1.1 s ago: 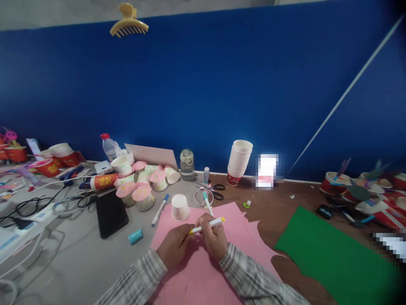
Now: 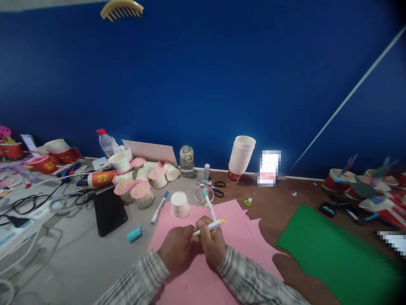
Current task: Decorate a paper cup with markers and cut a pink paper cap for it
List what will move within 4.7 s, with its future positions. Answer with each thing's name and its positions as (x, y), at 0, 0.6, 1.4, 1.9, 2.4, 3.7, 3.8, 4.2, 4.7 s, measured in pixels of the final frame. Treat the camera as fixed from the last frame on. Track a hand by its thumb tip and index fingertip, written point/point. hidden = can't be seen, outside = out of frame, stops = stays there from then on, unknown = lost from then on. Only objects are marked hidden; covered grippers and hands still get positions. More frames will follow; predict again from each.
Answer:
white marker with yellow end: (209, 227) (210, 233) (277, 220) (224, 197) (218, 203) (203, 230) stops
left hand: (197, 239)/(194, 242) (193, 245)/(189, 256) (199, 256)/(190, 254) (180, 219)/(172, 198) unknown
right hand: (199, 222)/(196, 234) (200, 224)/(196, 240) (238, 220)/(224, 240) (220, 193)/(214, 186) (218, 199)/(209, 195) (196, 226)/(189, 219) stops

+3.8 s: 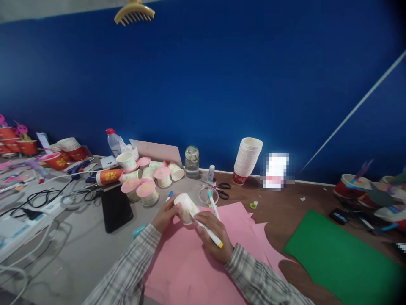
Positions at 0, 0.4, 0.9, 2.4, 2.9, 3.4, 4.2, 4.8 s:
white decorated paper cup: (187, 208) (186, 208) (186, 209) (186, 208) (187, 207) (174, 250) (194, 214) (191, 207)
white marker with yellow end: (208, 231) (207, 231) (208, 231) hidden hidden (212, 223) (206, 215) (205, 217)
left hand: (181, 205)/(183, 195) (181, 204)/(184, 196) (181, 204)/(184, 196) (180, 202)/(183, 195) (187, 210)/(181, 191) (178, 204)/(181, 195) (189, 230)/(188, 199) (191, 223)/(187, 195)

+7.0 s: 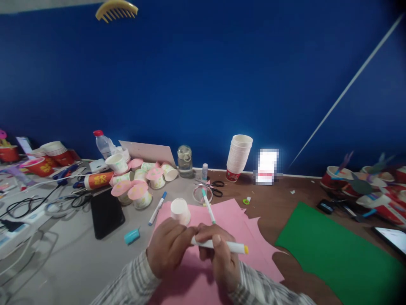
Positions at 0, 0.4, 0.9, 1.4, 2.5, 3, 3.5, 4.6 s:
white marker with yellow end: (220, 246) (216, 233) (190, 220) stops
yellow marker cap: (183, 219) (186, 221) (190, 202) stops
white marker with green end: (209, 208) (209, 208) (206, 206) (204, 204) (214, 229) (262, 219) (316, 208) (213, 224)
green marker cap: (204, 192) (204, 192) (204, 192) (196, 187) hidden (205, 268) (180, 247) hidden
left hand: (191, 242)/(199, 229) (183, 243)/(183, 207) (188, 223)/(179, 193) (171, 211)/(168, 192) (204, 253)/(207, 264) (206, 277)/(200, 292) (180, 250)/(193, 263) (175, 204)/(177, 195)
right hand: (218, 234)/(198, 241) (205, 224)/(194, 222) (200, 213)/(200, 197) (206, 211)/(202, 197) (207, 234)/(200, 250) unknown

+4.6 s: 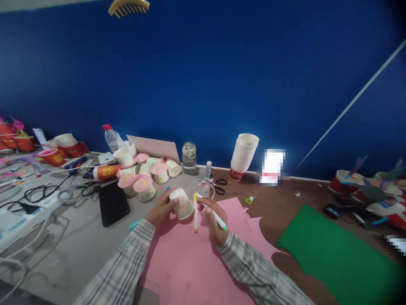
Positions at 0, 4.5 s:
white marker with green end: (216, 218) (203, 225)
right hand: (209, 208)/(199, 201) (192, 220)/(187, 214)

